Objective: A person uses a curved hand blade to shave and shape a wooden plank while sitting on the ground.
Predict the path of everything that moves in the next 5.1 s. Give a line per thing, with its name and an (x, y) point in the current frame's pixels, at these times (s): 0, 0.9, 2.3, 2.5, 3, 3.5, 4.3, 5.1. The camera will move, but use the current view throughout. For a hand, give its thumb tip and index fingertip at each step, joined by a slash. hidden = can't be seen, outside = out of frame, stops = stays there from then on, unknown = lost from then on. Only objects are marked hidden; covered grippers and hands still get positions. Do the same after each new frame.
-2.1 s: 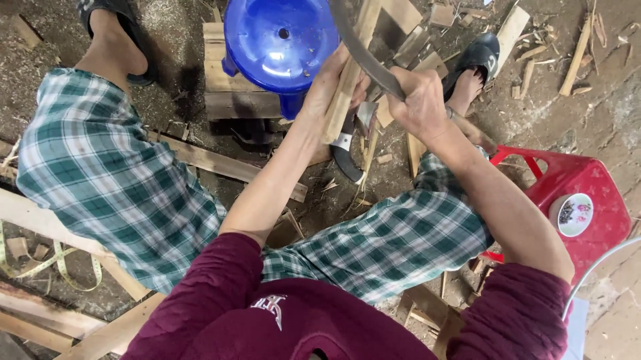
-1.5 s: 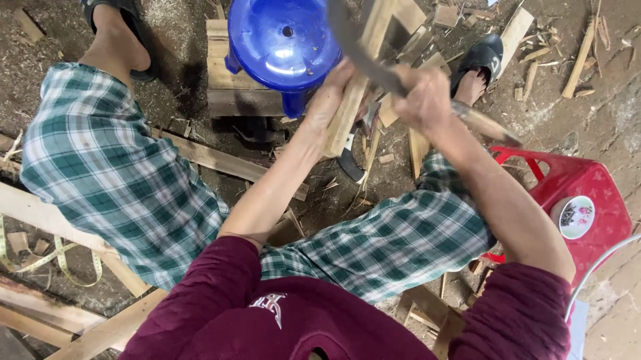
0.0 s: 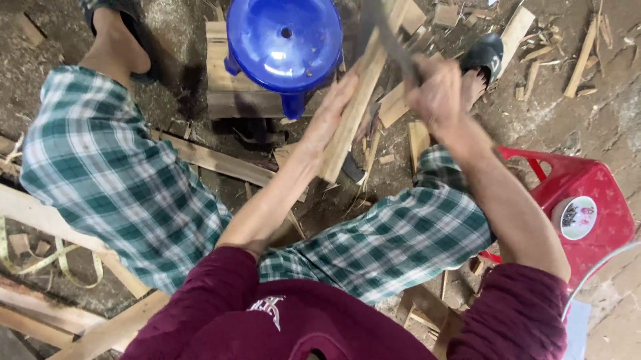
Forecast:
curved sickle blade with wooden handle: (409, 66) (417, 73) (389, 104) (387, 104) (396, 89) (393, 92) (390, 88) (418, 63)
grooved wooden plank: (363, 88) (329, 82) (358, 39) (351, 42) (348, 48) (353, 52) (354, 66) (365, 92)
left hand: (354, 80)/(370, 57) (314, 72)/(323, 42) (357, 15)/outside (343, 16)/outside (340, 12)/outside (353, 33)/outside (354, 43)/(351, 18) (360, 91)/(361, 54)
right hand: (408, 61)/(406, 80) (404, 59)/(406, 79) (383, 92)/(388, 109) (380, 90)/(383, 103) (389, 80)/(403, 96) (389, 76)/(395, 96) (396, 80)/(389, 85) (419, 54)/(411, 69)

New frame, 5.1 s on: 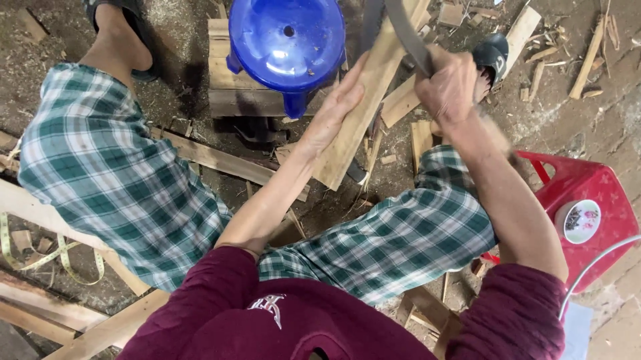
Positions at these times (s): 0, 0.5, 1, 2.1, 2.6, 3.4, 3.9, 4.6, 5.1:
curved sickle blade with wooden handle: (424, 63) (441, 51) (411, 78) (409, 69) (443, 44) (434, 55) stops
grooved wooden plank: (370, 92) (365, 100) (360, 87) (362, 97) (367, 104) (323, 75) (321, 83) (318, 71) (278, 52)
left hand: (364, 91)/(366, 54) (358, 92)/(375, 60) (348, 84)/(361, 53) (350, 93)/(365, 64) (357, 102)/(377, 72) (299, 68)/(343, 63) (316, 76)/(329, 39) (311, 79)/(314, 44) (292, 71)/(282, 57)
right hand: (425, 54)/(416, 69) (439, 37)/(432, 58) (406, 72)/(400, 82) (402, 53)/(401, 77) (443, 33)/(439, 62) (415, 47)/(419, 58) (422, 48)/(416, 59) (417, 50)/(415, 62) (416, 52)/(415, 63)

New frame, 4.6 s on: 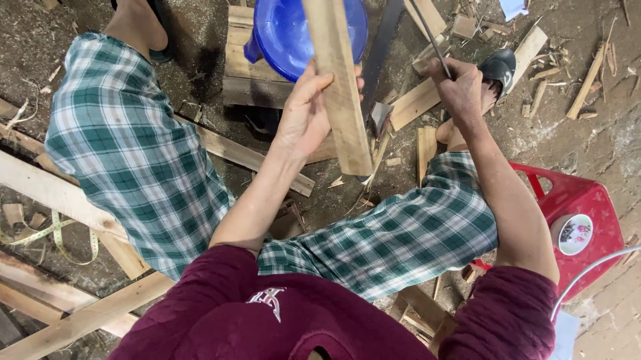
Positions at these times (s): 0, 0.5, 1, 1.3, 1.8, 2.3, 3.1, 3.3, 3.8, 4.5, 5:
curved sickle blade with wooden handle: (446, 69) (446, 69) (445, 70) (447, 72) (401, 106) (402, 101) (403, 100) (406, 94) (407, 87) (435, 67) (461, 61)
grooved wooden plank: (335, 72) (298, 49) (330, 79) (346, 76) (365, 45) (374, 53) (368, 84) (370, 81) (367, 90) (368, 113) (369, 91)
left hand: (329, 79)/(334, 46) (310, 70)/(301, 55) (324, 67)/(334, 38) (341, 64)/(345, 41) (362, 21)/(367, 9) (376, 29)/(377, 12) (372, 65)/(387, 55) (372, 66)/(380, 58) (368, 78)/(383, 54) (365, 103)/(386, 79) (364, 92)/(371, 54)
right hand: (429, 61)/(425, 73) (428, 63)/(426, 74) (429, 63)/(425, 75) (434, 61)/(432, 84) (393, 101)/(402, 114) (397, 102)/(398, 109) (396, 89)/(389, 98) (406, 87)/(402, 92) (394, 75)/(405, 100) (433, 62)/(420, 70) (460, 56)/(452, 75)

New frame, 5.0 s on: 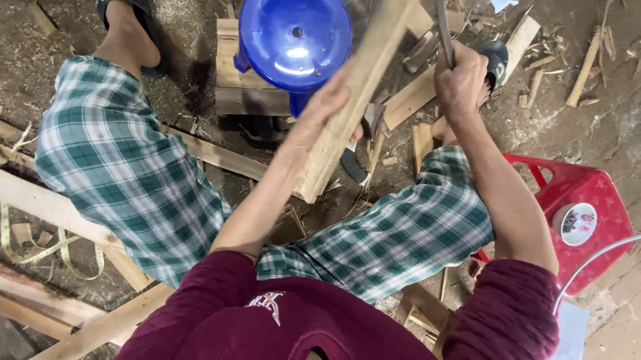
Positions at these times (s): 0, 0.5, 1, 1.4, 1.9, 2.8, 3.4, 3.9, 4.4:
curved sickle blade with wooden handle: (450, 56) (398, 80) (406, 85) (416, 76) (399, 93) (388, 113) (392, 109) (394, 101) (403, 81)
grooved wooden plank: (357, 92) (353, 70) (334, 72) (324, 72) (335, 70) (324, 47) (326, 50) (333, 59) (339, 62)
left hand: (350, 93)/(358, 56) (369, 49)/(369, 63) (348, 54)/(335, 77) (330, 44)/(316, 10) (334, 47)/(339, 24) (315, 17)/(337, 22) (320, 19)/(338, 37) (321, 15)/(343, 4) (343, 41)/(351, 12)
right hand: (449, 51)/(442, 71) (399, 83)/(398, 85) (398, 88)/(404, 79) (413, 78)/(414, 82) (406, 93)/(408, 85) (389, 98)/(399, 107) (385, 89)/(402, 101) (397, 84)/(402, 98) (409, 72)/(411, 76)

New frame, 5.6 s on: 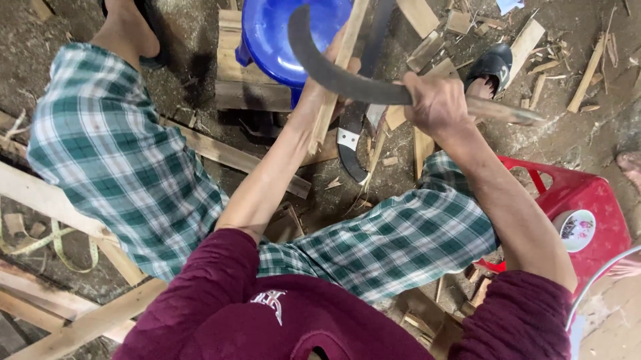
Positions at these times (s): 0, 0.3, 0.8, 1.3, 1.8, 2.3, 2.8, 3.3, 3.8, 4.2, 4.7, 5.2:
curved sickle blade with wooden handle: (401, 95) (404, 98) (416, 74) (419, 72) (410, 89) (410, 82) (405, 96) (407, 86) (406, 87) (403, 90) stops
grooved wooden plank: (339, 68) (339, 70) (343, 78) (344, 84) (344, 88) (342, 86) (338, 88) (341, 88) (335, 80) (331, 80) (328, 79) (326, 79)
left hand: (339, 41)/(352, 27) (342, 34)/(357, 36) (340, 46)/(357, 36) (338, 56)/(359, 50) (345, 67)/(365, 59) (339, 62)/(357, 52) (336, 74)/(349, 54) (341, 70)/(343, 99) (337, 66)/(330, 92) (331, 70)/(328, 99) (326, 70)/(325, 102) (323, 60)/(325, 100)
right hand: (409, 81)/(414, 90) (404, 78)/(416, 92) (427, 64)/(420, 69) (427, 64)/(435, 87) (413, 70)/(420, 80) (419, 77)/(414, 71) (403, 77)/(418, 89) (413, 78)/(418, 80) (415, 83)/(419, 86) (413, 87)/(415, 86) stops

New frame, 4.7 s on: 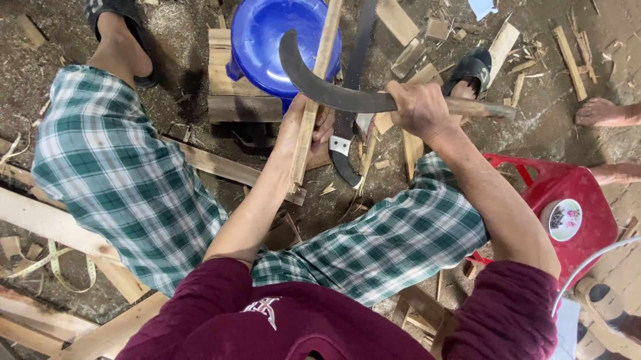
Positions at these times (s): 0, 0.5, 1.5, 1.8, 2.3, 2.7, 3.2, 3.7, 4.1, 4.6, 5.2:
curved sickle blade with wooden handle: (387, 102) (386, 100) (261, 77) (255, 79) (340, 85) (377, 64) (371, 81) (368, 97) (379, 98) (394, 64) (386, 90)
grooved wooden plank: (314, 94) (312, 94) (229, 87) (230, 88) (274, 90) (274, 90) (290, 98) (301, 105) (307, 108) stops
left hand: (312, 85)/(312, 115) (307, 77)/(312, 113) (241, 75)/(246, 60) (242, 78)/(259, 65) (260, 68)/(288, 76) (255, 58)/(293, 66) (280, 68)/(299, 62) (298, 84)/(307, 77) (300, 78)/(309, 61) (311, 88)/(310, 68) (307, 76)/(330, 79)
right hand: (395, 98)/(398, 99) (398, 96)/(398, 97) (343, 101)/(352, 55) (340, 104)/(362, 54) (351, 86)/(345, 79) (389, 62)/(383, 59) (375, 87)/(358, 68) (387, 91)/(366, 78) (391, 84)/(382, 80) (408, 51)/(409, 65) (401, 91)/(395, 79)

